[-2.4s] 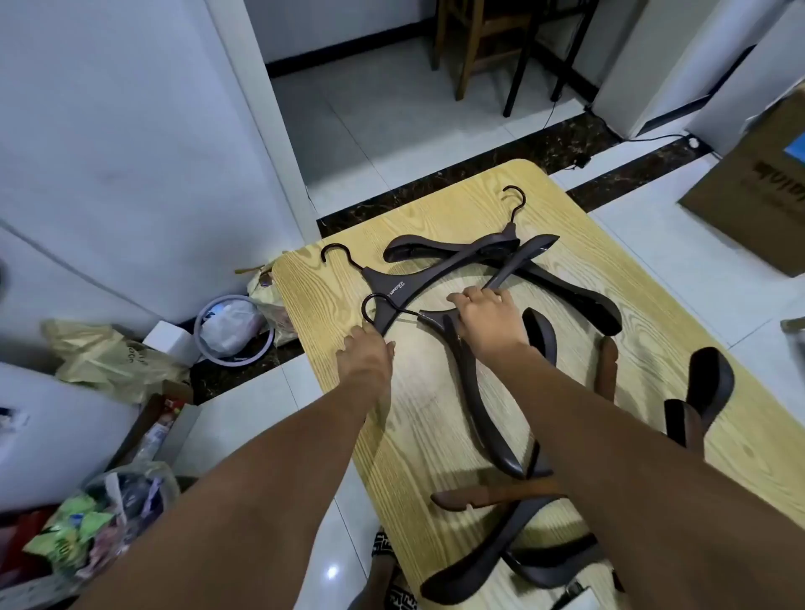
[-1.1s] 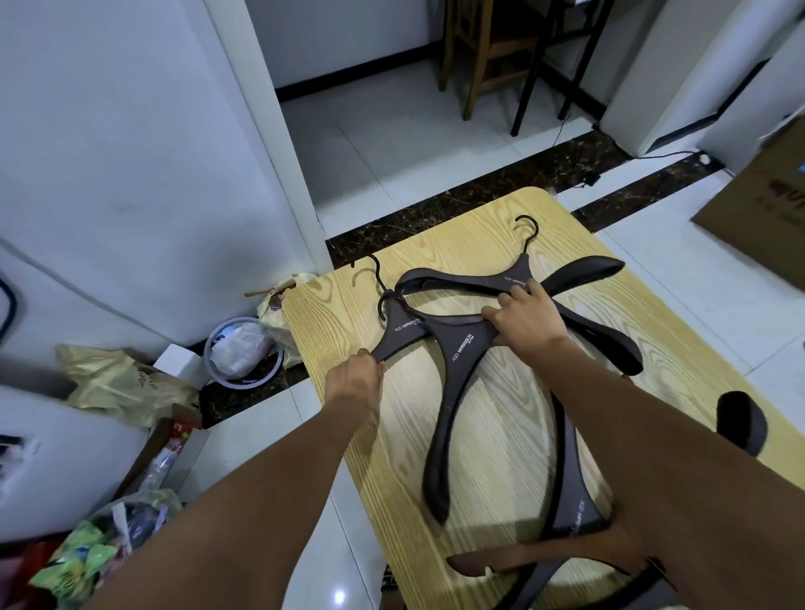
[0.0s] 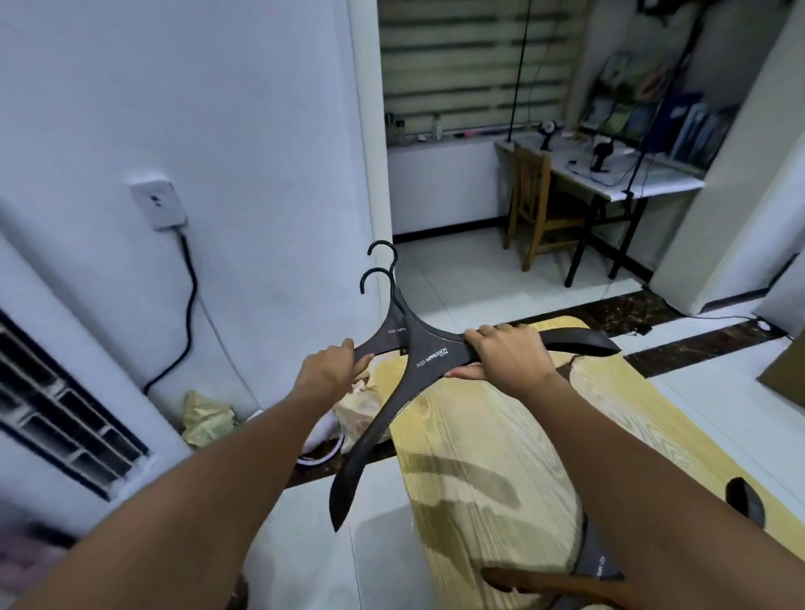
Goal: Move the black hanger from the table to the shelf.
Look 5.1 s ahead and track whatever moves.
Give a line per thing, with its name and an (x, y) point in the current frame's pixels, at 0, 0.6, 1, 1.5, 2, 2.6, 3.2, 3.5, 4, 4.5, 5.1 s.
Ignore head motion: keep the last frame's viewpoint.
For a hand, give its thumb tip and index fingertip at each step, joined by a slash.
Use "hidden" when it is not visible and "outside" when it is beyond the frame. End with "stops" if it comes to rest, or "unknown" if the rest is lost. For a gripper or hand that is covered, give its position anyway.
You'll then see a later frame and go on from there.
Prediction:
black plastic suit hanger: (391, 332) (185, 337) outside hidden hidden outside outside outside outside outside outside
black plastic suit hanger: (428, 352) (214, 357) outside hidden hidden hidden outside outside outside outside outside
left hand: (368, 351)/(345, 355) (160, 370)/(131, 377) outside unknown
right hand: (444, 375)/(472, 340) (246, 385)/(289, 337) outside unknown

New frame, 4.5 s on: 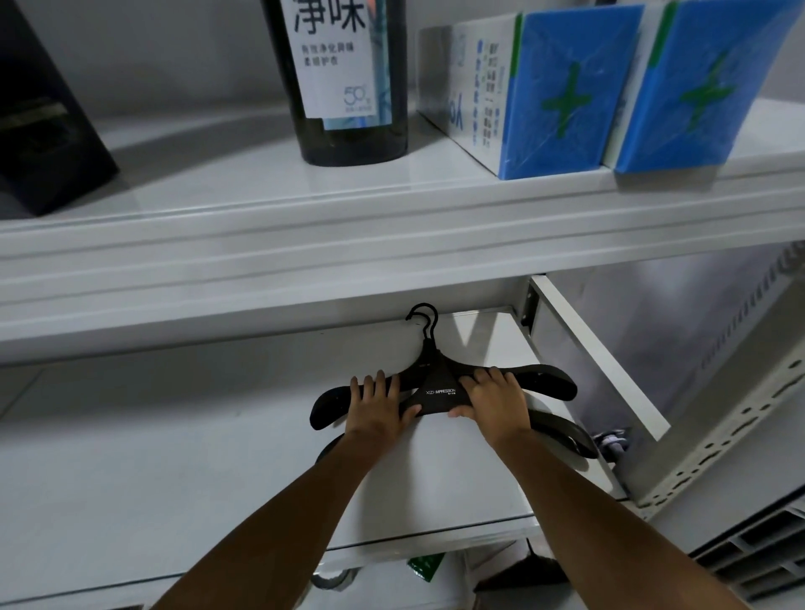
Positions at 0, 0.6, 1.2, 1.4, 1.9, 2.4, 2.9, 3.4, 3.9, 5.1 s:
black plastic suit hanger: (438, 391) (445, 420) (445, 420) (445, 420) (445, 420) hidden hidden hidden hidden hidden
left hand: (414, 402)/(392, 370) (424, 389)/(416, 351) (502, 410)/(522, 356) (609, 487)/(640, 421) unknown
right hand: (447, 405)/(465, 375) (463, 383)/(468, 349) (565, 439)/(585, 378) (712, 567)/(751, 485) unknown

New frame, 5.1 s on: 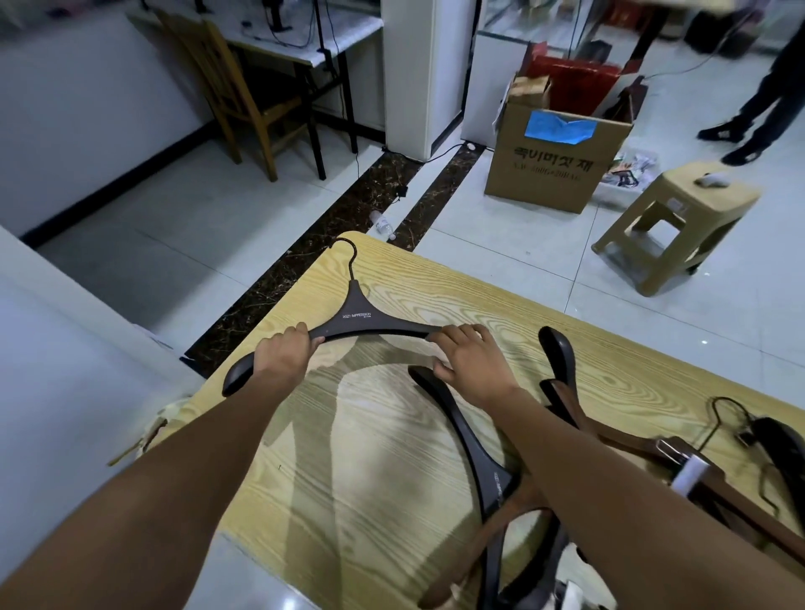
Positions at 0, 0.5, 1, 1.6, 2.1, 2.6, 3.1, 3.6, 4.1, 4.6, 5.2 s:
black plastic suit hanger: (357, 316) (352, 352) (347, 376) (352, 380) (364, 382) (351, 382) (350, 363) (345, 365) (318, 359) (293, 325) (278, 319)
black plastic suit hanger: (494, 482) (494, 482) (494, 482) (494, 482) (494, 482) (494, 482) (500, 482) (397, 477) (391, 461) (382, 433) (364, 422)
brown wooden hanger: (527, 494) (527, 494) (527, 494) (556, 513) (590, 578) outside outside stops
left hand: (319, 334)/(298, 337) (313, 394)/(282, 396) (313, 438)/(282, 441) (310, 432)/(279, 434) (319, 438)/(290, 435) (306, 441)/(275, 440) (304, 425)/(272, 424) (301, 426)/(268, 427) (265, 422)/(231, 424) (234, 400)/(197, 407) (208, 405)/(171, 411)
right hand: (432, 355)/(428, 335) (484, 444)/(475, 411) (493, 505)/(484, 478) (471, 527)/(481, 529) (487, 541)/(510, 563) (496, 560)/(498, 545) (496, 565)/(501, 537) (454, 536)/(441, 506) (438, 507)/(436, 484) (407, 470)/(438, 468) (391, 461)/(431, 446)

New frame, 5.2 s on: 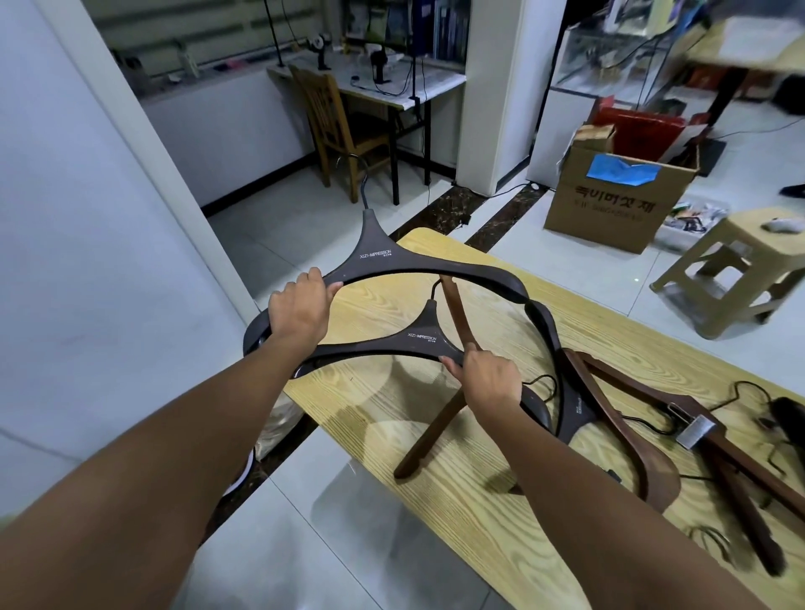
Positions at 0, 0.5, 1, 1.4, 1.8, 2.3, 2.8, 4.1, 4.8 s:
black plastic suit hanger: (375, 254) (327, 198) (286, 168) (181, 177) outside hidden hidden hidden hidden
black plastic suit hanger: (424, 336) (422, 281) (354, 285) (263, 334) (77, 553) hidden hidden hidden hidden
left hand: (336, 279)/(311, 285) (290, 231)/(265, 242) (236, 199)/(204, 211) (110, 231)/(66, 250) outside unknown
right hand: (442, 353)/(473, 356) (442, 297)/(472, 299) (379, 301)/(422, 293) (304, 346)/(348, 318) (163, 521)/(208, 440) outside unknown

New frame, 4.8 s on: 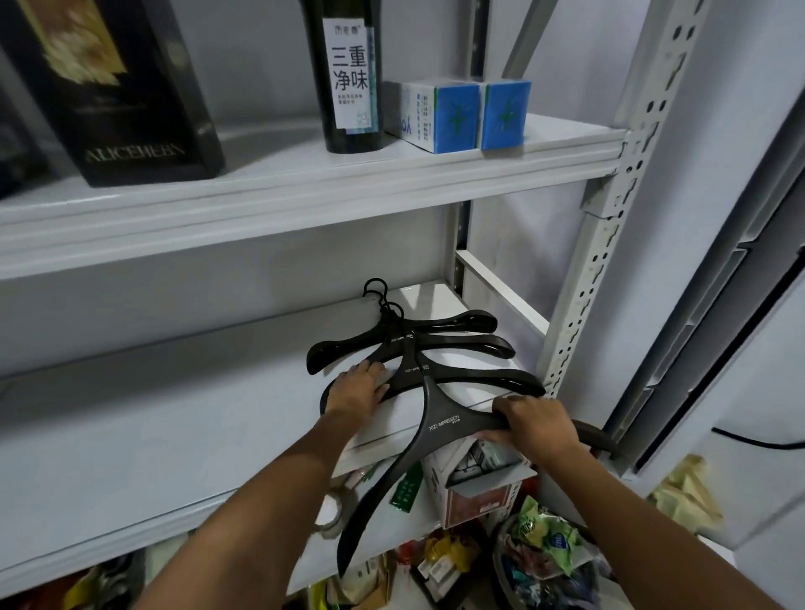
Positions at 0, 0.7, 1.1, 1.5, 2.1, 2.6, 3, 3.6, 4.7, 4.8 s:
black plastic suit hanger: (443, 419) (229, 402) (158, 393) (177, 379) (165, 372) (146, 412) (146, 412) (146, 412) hidden hidden
left hand: (385, 380)/(378, 363) (189, 366)/(185, 335) (142, 364)/(141, 332) (127, 369)/(131, 345) (126, 371)/(129, 348) (134, 368)/(138, 334) (197, 359)/(206, 321) (484, 458)/(503, 402) unknown
right hand: (473, 432)/(503, 415) (284, 404)/(323, 381) (228, 392)/(255, 377) (238, 374)/(255, 365) (232, 370)/(244, 360) (206, 362)/(201, 332) (263, 364)/(262, 325) (570, 515)/(578, 450) unknown

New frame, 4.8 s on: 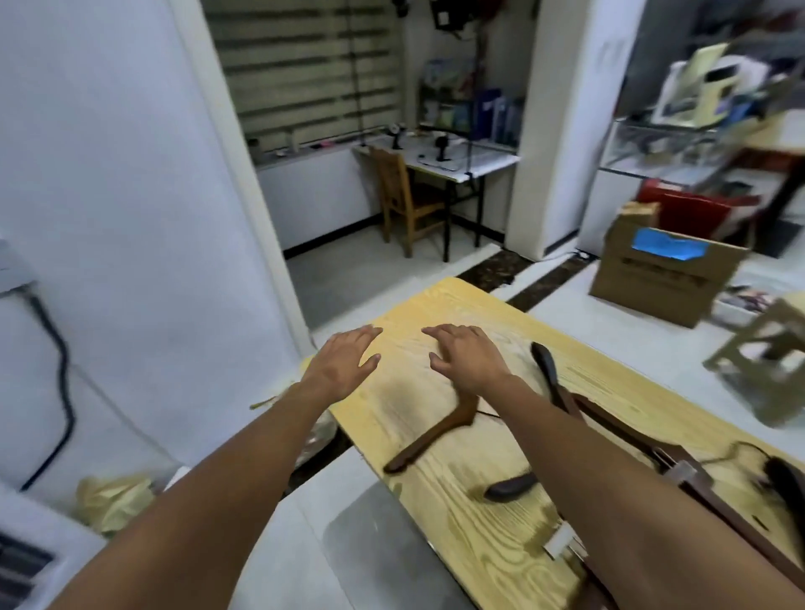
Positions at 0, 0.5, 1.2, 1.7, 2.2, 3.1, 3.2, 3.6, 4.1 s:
black plastic suit hanger: (552, 384) (552, 384) (552, 384) (552, 384) (552, 384) (596, 334) (588, 328) (556, 311) (620, 255)
dark reddish wooden hanger: (571, 405) (571, 405) (571, 405) (637, 483) (645, 491) (666, 517) (663, 516) (656, 517) (669, 541)
left hand: (378, 352)/(380, 324) (493, 375)/(505, 351) (566, 404)/(581, 384) (569, 401)/(585, 385) (577, 386)/(580, 384) (547, 418)/(563, 415) (540, 414)/(556, 411) (509, 407)/(531, 396) (561, 395)/(576, 379)
right hand: (431, 352)/(424, 326) (549, 397)/(547, 370) (607, 441)/(611, 419) (599, 464)/(604, 448) (617, 479)/(627, 466) (641, 489)/(656, 480) (641, 485)/(654, 479) (651, 496)/(655, 483) (684, 495)/(690, 477)

